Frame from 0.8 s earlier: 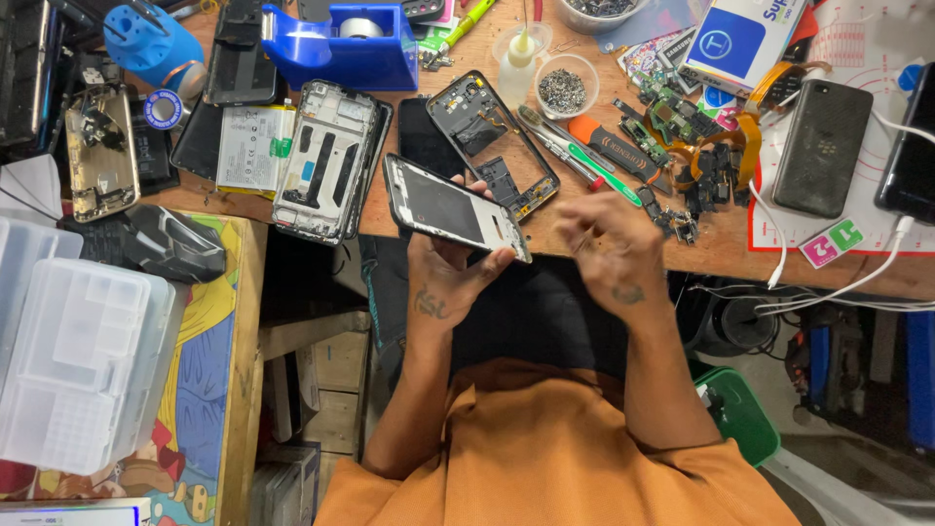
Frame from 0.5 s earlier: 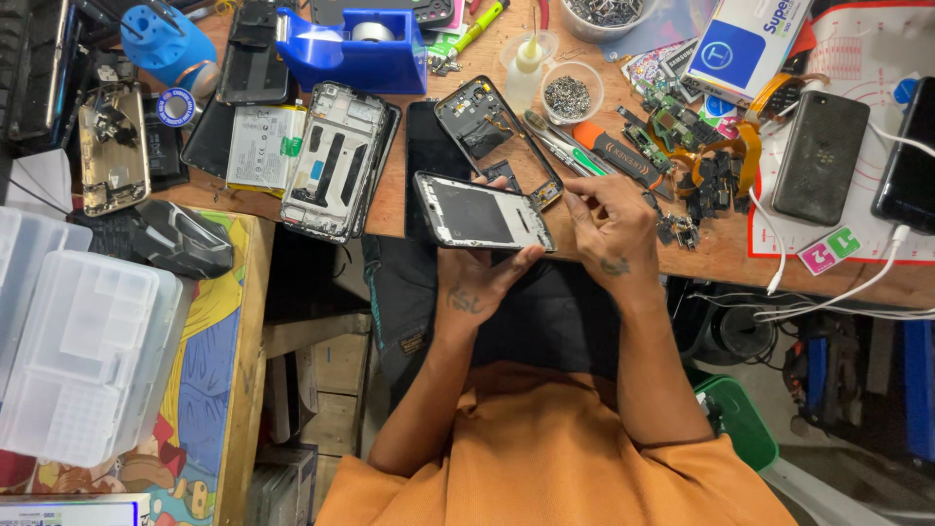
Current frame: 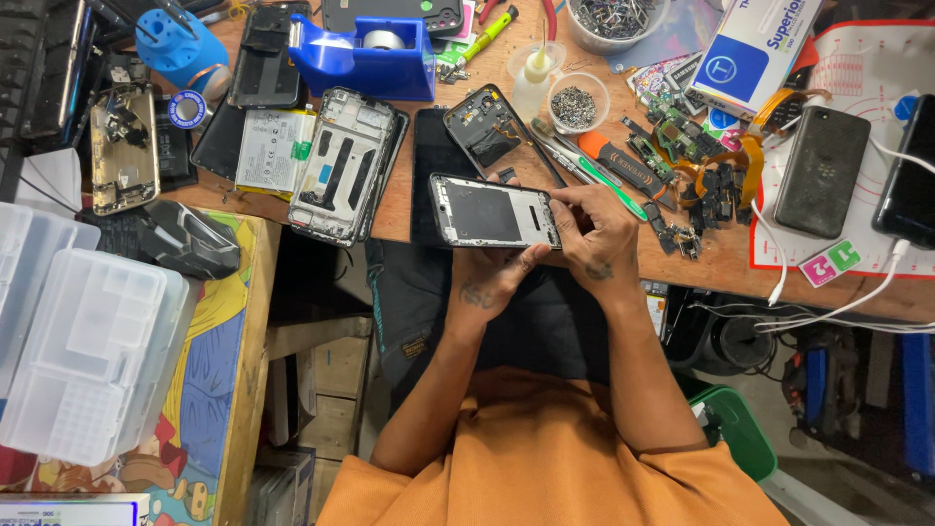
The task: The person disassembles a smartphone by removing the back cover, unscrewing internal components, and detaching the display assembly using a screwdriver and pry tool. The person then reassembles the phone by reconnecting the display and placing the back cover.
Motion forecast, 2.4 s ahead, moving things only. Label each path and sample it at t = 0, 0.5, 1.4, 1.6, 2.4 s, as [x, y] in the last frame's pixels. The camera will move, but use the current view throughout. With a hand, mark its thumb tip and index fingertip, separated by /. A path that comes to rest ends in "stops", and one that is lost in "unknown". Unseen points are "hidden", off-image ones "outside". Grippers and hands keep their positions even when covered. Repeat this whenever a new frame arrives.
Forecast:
left hand: [546, 249]/[505, 186] [530, 233]/[526, 216] stops

